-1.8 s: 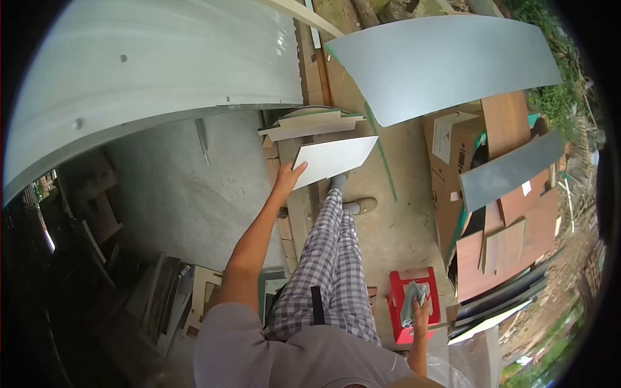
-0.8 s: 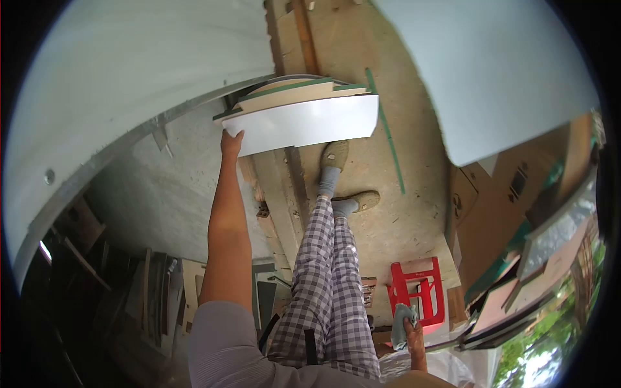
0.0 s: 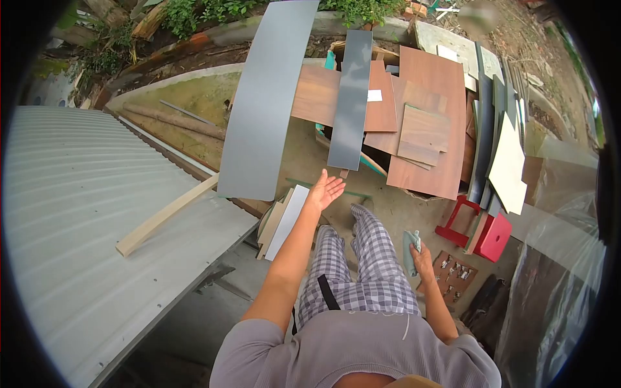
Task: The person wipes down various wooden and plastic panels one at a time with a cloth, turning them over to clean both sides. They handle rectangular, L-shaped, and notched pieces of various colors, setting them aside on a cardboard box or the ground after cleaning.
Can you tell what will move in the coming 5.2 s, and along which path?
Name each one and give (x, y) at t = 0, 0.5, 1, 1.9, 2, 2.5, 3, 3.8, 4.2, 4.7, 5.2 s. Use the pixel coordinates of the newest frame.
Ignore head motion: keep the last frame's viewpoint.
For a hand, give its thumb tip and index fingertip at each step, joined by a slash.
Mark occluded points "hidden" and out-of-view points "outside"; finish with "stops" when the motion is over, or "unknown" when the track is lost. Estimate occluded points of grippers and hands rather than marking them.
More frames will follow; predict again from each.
light blue cloth: (410, 251) (442, 232) (450, 218) (418, 98) (424, 132) (332, 241) (351, 196) hidden (350, 216) (236, 302) (359, 256)
narrow dark gray panel: (350, 100) (351, 97) (335, 76) (311, 226) (311, 226) (296, 184) (328, 26) (238, 234) (171, 277) (200, 289) (267, 340)
left hand: (323, 170)/(334, 178) (352, 157)/(352, 166) (309, 115)/(302, 113) (207, 335)/(207, 303) (202, 335)/(203, 304) (233, 330)/(222, 295) (262, 297)/(199, 255) (268, 341)/(257, 295) (169, 354)/(159, 306) (216, 337)/(209, 308) (249, 354)/(250, 338)
right hand: (411, 246)/(414, 242) (443, 226)/(442, 224) (451, 212)/(450, 207) (419, 101)/(420, 100) (429, 116)/(418, 117) (345, 211)/(310, 207) (323, 218)/(332, 191) unknown

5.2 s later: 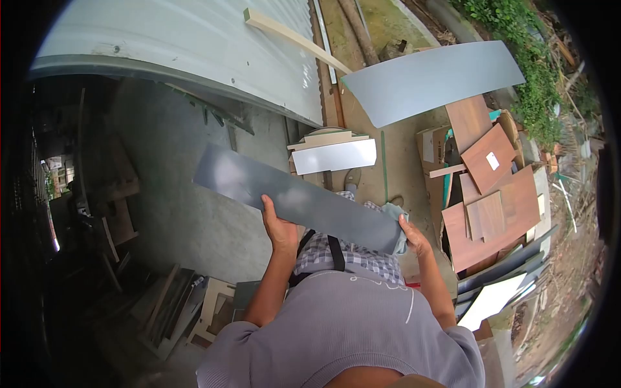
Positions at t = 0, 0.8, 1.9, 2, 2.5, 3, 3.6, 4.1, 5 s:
light blue cloth: (396, 223) (393, 216) (391, 219) (393, 221) (416, 253) (446, 268) (456, 267) (511, 175) (550, 273)
narrow dark gray panel: (301, 201) (329, 148) (331, 140) stops
reddish-brown panel with white label: (489, 159) (489, 159) (489, 159) (489, 159) (489, 159) (487, 155) (491, 154) (505, 171) (532, 234)
left hand: (264, 196)/(277, 185) (313, 144)/(312, 152) (329, 151)/(329, 155) (343, 169)/(341, 171) (464, 174)/(459, 179) (469, 160)/(466, 169) (485, 159)/(479, 159) (498, 158)/(494, 156) (540, 227)/(542, 219)
right hand: (402, 216)/(392, 220) (394, 206)/(396, 215) (395, 211)/(394, 218) (398, 213)/(396, 219) (424, 248)/(418, 247) (455, 265)/(447, 261) (466, 268)/(459, 265) (501, 185)/(513, 175) (544, 269)/(545, 266)

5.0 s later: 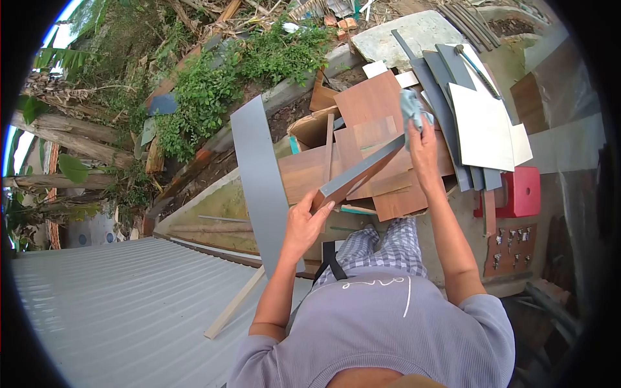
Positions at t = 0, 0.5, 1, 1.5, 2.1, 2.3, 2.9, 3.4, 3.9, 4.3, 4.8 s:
light blue cloth: (412, 110) (386, 177) (371, 177) (352, 131) (375, 209) (374, 224) (415, 262) (403, 258) (414, 258) (418, 267) (415, 174)
reddish-brown panel with white label: (361, 172) (341, 192) (330, 175) (335, 196) (338, 204) (350, 233) (363, 280) (357, 273) (352, 266) stops
left hand: (329, 204)/(326, 190) (319, 211)/(332, 189) (286, 179)/(302, 173) (287, 204)/(300, 195) (269, 244)/(280, 232) (306, 282)/(313, 270) (347, 291)/(351, 290) (338, 278)/(343, 278) (326, 269)/(332, 269) (365, 215)/(369, 213) (366, 162)/(365, 167)
right hand: (404, 133)/(405, 123) (395, 196)/(387, 172) (374, 198)/(359, 181) (345, 141)/(343, 125) (362, 195)/(360, 194) (360, 214)/(360, 213) (405, 253)/(407, 251) (397, 251)/(402, 250) (411, 250)/(414, 248) (415, 258)/(418, 256) (411, 162)/(415, 157)

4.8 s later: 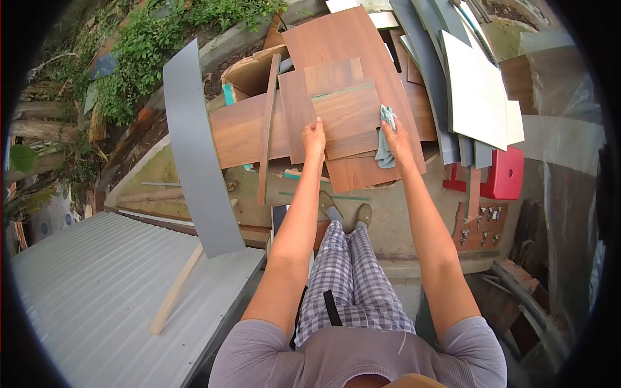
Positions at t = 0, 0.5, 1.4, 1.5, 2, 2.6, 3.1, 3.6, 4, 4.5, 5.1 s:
light blue cloth: (386, 139) (381, 135) (341, 273) (328, 287) (258, 270) (316, 241) (355, 234) (358, 226) (362, 235) (373, 244) (232, 181)
notched wood-grain panel: (347, 120) (353, 123) (308, 228) (299, 238) (264, 271) (288, 270) (299, 257) (279, 246) stops
left hand: (317, 117)/(317, 125) (344, 122)/(337, 121) (279, 232)/(298, 214) (276, 234)/(288, 214) (237, 285)/(247, 263) (259, 295)/(264, 281) (297, 268)/(300, 264) (273, 254)/(275, 250) (281, 236)/(287, 232) (263, 172)/(252, 174) (252, 237)/(243, 236)
right hand: (384, 123)/(389, 117) (359, 150)/(360, 131) (320, 259)/(314, 223) (296, 277)/(298, 234) (277, 295)/(257, 281) (307, 243)/(310, 225) (347, 225)/(353, 217) (352, 218)/(358, 213) (358, 224)/(364, 219) (374, 232)/(377, 226) (226, 162)/(230, 134)

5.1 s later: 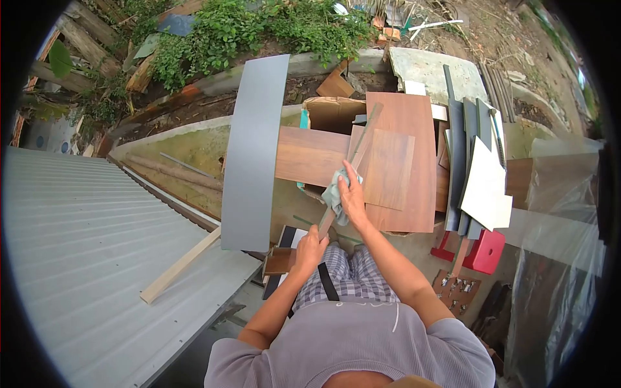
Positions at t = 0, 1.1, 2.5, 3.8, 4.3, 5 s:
light blue cloth: (338, 192) (414, 256) (378, 256) (409, 155) (407, 130) (422, 205)
thin brown wooden strip: (350, 170) (364, 249) (307, 257) stops
square wood-grain panel: (382, 168) (382, 168) (382, 168) (373, 177) (375, 177) (402, 151)
left hand: (326, 235)/(317, 233) (387, 256)/(386, 248) (307, 250)/(310, 247) (346, 190)/(349, 189) (341, 175)/(343, 174) (348, 141)/(352, 140)
right hand: (341, 178)/(347, 162) (408, 268)/(405, 259) (374, 261)/(373, 254) (398, 163)/(402, 154) (405, 134)/(411, 133) (425, 194)/(416, 190)

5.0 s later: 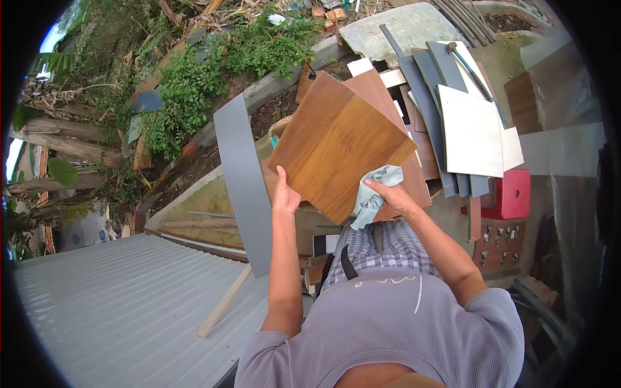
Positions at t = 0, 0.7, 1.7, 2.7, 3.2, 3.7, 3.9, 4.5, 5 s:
light blue cloth: (374, 192) (335, 212) (387, 213) (388, 241) (395, 265) (391, 254) (386, 252) (393, 248) (380, 249)
square wood-grain panel: (340, 145) (321, 179) (320, 214) (355, 281) (353, 312) (326, 288) (321, 283) (311, 274) (324, 260)
left hand: (276, 167)/(290, 158) (275, 193)/(290, 180) (267, 236)/(281, 221) (358, 312)/(361, 297) (356, 313)/(357, 308) (327, 285)/(330, 284) (318, 281)/(322, 280) (297, 272)/(308, 274) (338, 255)/(341, 255)
right hand: (370, 181)/(365, 178) (327, 240)/(310, 222) (375, 199)/(376, 192) (368, 239)/(367, 233) (382, 264)/(384, 260) (382, 250)/(385, 247) (379, 249)/(382, 244) (388, 246)/(392, 242) (375, 249)/(380, 247)

